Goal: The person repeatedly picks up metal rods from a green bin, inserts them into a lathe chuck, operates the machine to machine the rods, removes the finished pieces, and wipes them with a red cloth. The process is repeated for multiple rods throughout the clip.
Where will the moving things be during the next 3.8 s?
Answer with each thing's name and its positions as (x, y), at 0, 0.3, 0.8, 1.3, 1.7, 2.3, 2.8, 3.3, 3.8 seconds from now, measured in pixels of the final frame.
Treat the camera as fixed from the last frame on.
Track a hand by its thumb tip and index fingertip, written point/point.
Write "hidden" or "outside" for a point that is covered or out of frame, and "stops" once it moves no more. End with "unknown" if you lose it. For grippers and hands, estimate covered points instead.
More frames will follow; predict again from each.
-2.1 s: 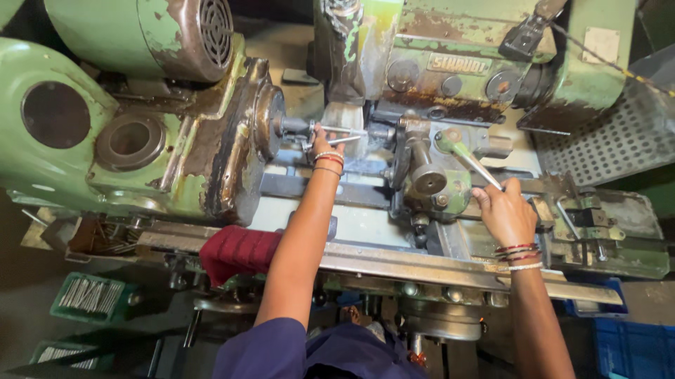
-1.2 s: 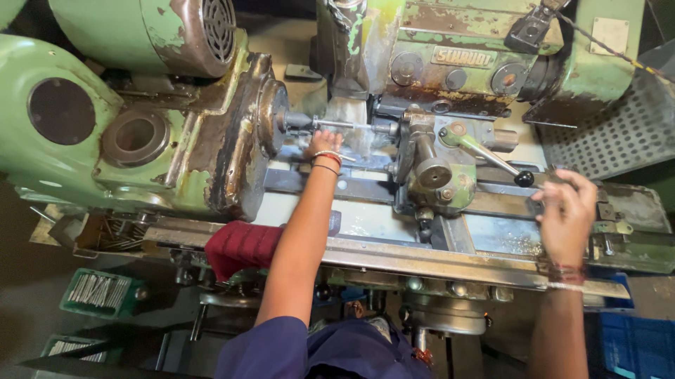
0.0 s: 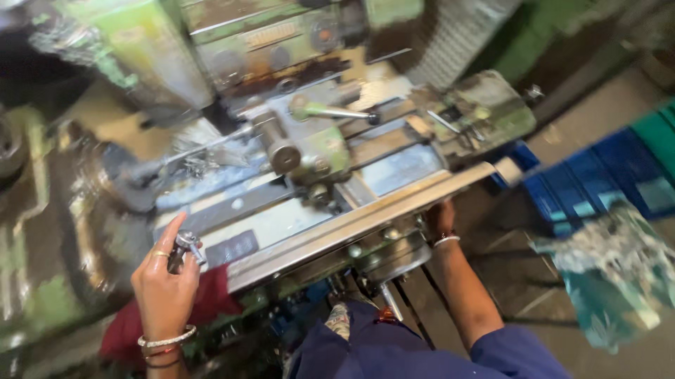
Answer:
steel rod: (178, 256) (93, 378) outside outside outside outside hidden hidden hidden
small metal drive dog clamp: (188, 242) (96, 361) outside outside outside outside outside outside outside
left hand: (192, 250)/(180, 215) (116, 359)/(91, 343) outside outside outside outside outside outside outside
right hand: (452, 185)/(440, 185) (422, 206)/(416, 224) outside outside outside outside outside outside outside

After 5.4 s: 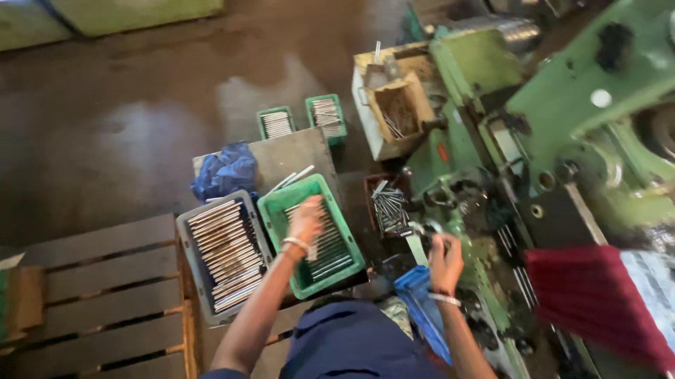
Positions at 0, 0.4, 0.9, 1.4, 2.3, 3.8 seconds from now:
steel rod: (313, 238) (432, 234) (452, 240) (468, 257) (511, 284) outside
small metal drive dog clamp: (418, 228) (466, 203) (475, 222) (485, 255) (563, 268) outside
left hand: (315, 206)/(319, 198) (456, 207)/(468, 199) (471, 220)/(476, 211) (483, 252)/(493, 246) (567, 255)/(548, 258) outside
right hand: (437, 238)/(438, 237) (492, 218)/(489, 220) (500, 242)/(503, 241) (495, 257)/(488, 268) (589, 294)/(593, 293) outside

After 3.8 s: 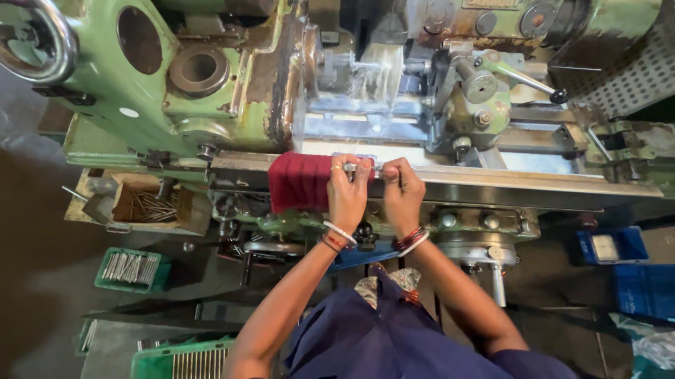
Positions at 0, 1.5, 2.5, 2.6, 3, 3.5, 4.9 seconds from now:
steel rod: (349, 174) (378, 115) (379, 114) (378, 113) (377, 112) (375, 111) (391, 103)
small metal drive dog clamp: (352, 167) (357, 101) (357, 100) (356, 100) (354, 99) (352, 98) (368, 92)
left hand: (369, 160)/(357, 162) (362, 94)/(366, 94) (365, 97)/(367, 97) (364, 98)/(365, 97) (363, 96)/(363, 96) (362, 94)/(363, 94) (375, 86)/(375, 87)
right hand: (388, 163)/(386, 172) (577, 76)/(564, 94) (546, 88)/(545, 100) (543, 89)/(543, 100) (528, 97)/(537, 102) (527, 98)/(535, 104) (525, 98)/(533, 99)

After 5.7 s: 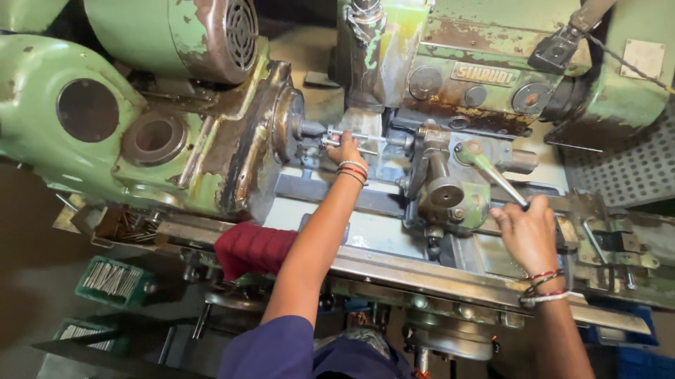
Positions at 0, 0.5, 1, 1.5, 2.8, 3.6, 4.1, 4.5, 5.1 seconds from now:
steel rod: (359, 136) (342, 150) (348, 148) (350, 143) (227, 248) (181, 333) (243, 317) (217, 327) (235, 319)
steel rod: (356, 148) (338, 145) (350, 139) (349, 131) (352, 137) stops
small metal drive dog clamp: (330, 142) (326, 139) (330, 130) (330, 125) (321, 136) stops
small metal drive dog clamp: (330, 133) (318, 146) (323, 144) (322, 140) (216, 254) (142, 343) hidden hidden hidden
flat metal snap gauge: hidden hidden hidden hidden hidden (367, 295) (317, 334) (257, 309) (284, 323)
left hand: (347, 127)/(339, 131) (342, 138)/(333, 143) (334, 133)/(335, 137) (332, 126)/(334, 130) (239, 242)/(237, 232) (154, 306)/(159, 320) (209, 265)/(227, 275) (193, 276)/(215, 285) (193, 268)/(206, 283)
right hand: (494, 210)/(502, 211) (501, 200)/(511, 207) (500, 192)/(511, 200) (502, 193)/(513, 200) (482, 376)/outside (365, 300)/(370, 294) (316, 344)/(325, 333) (250, 315)/(265, 302) (279, 329)/(295, 315)

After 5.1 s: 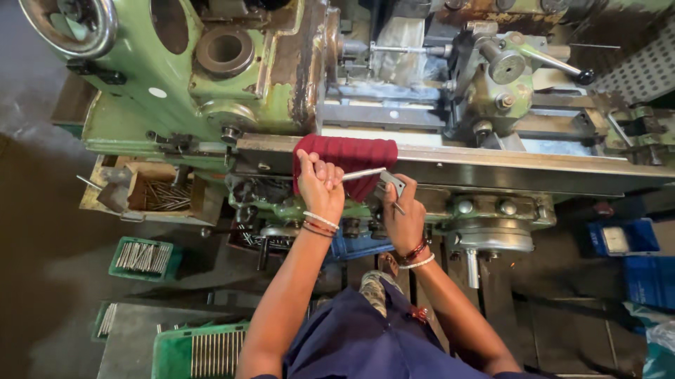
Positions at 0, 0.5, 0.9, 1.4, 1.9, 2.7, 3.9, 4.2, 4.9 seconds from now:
steel rod: (356, 175) (357, 181) (366, 176) (365, 192) (364, 181) (306, 241) (343, 211) (345, 210) (225, 297)
small metal drive dog clamp: hidden hidden hidden hidden hidden (279, 225) (343, 209) (346, 209) (248, 280)
flat metal snap gauge: (391, 182) (386, 174) (400, 184) (389, 183) (391, 221) (427, 225) hidden hidden hidden
left hand: (298, 154)/(314, 162) (307, 157)/(323, 167) (303, 158)/(318, 166) (317, 160)/(333, 171) (320, 166)/(317, 177) (285, 215)/(293, 217) (360, 205)/(353, 208) (364, 202)/(355, 205) (253, 265)/(244, 277)
right hand: (389, 185)/(399, 176) (384, 179)/(392, 170) (397, 188)/(405, 179) (387, 184)/(395, 176) (389, 217)/(396, 214) (423, 218)/(426, 223) (526, 212)/(508, 216) (374, 207)/(367, 216) (268, 258)/(266, 267)

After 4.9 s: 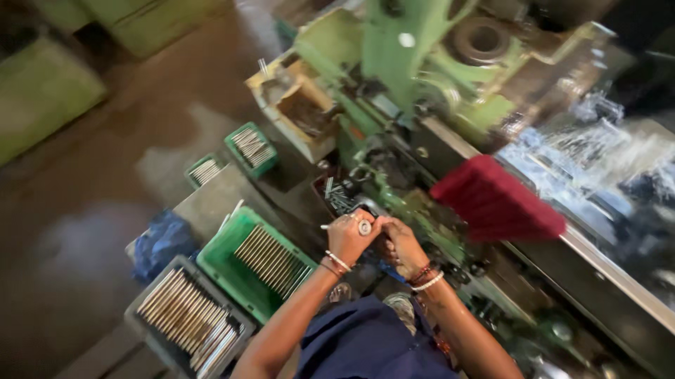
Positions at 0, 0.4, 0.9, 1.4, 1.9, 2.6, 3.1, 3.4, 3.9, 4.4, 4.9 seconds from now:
steel rod: (346, 224) (315, 217) (316, 236) hidden hidden hidden hidden hidden hidden hidden hidden
steel rod: hidden hidden hidden hidden hidden hidden (255, 245) (347, 211) (387, 203) (433, 196) (475, 198)
small metal drive dog clamp: (365, 226) (334, 222) (309, 200) (327, 207) (339, 225) (338, 234) (336, 203) (360, 175) (404, 178) (451, 186) (501, 169)
left hand: (383, 219)/(371, 222) (347, 215)/(334, 221) (314, 189)/(320, 204) (238, 224)/(236, 227) (269, 260)/(257, 245) (221, 314)/(214, 311) (259, 218)/(265, 211) (355, 185)/(365, 172) (400, 181)/(405, 171) (449, 187)/(454, 174) (503, 179)/(503, 168)
right hand: (387, 222)/(380, 227) (357, 218)/(369, 231) (318, 199)/(324, 195) (340, 208)/(344, 207) (348, 221)/(353, 223) (347, 229)/(351, 231) (351, 205)/(352, 206) (380, 181)/(382, 183) (427, 190)/(428, 192) (482, 205)/(463, 206) (555, 219)/(534, 220)

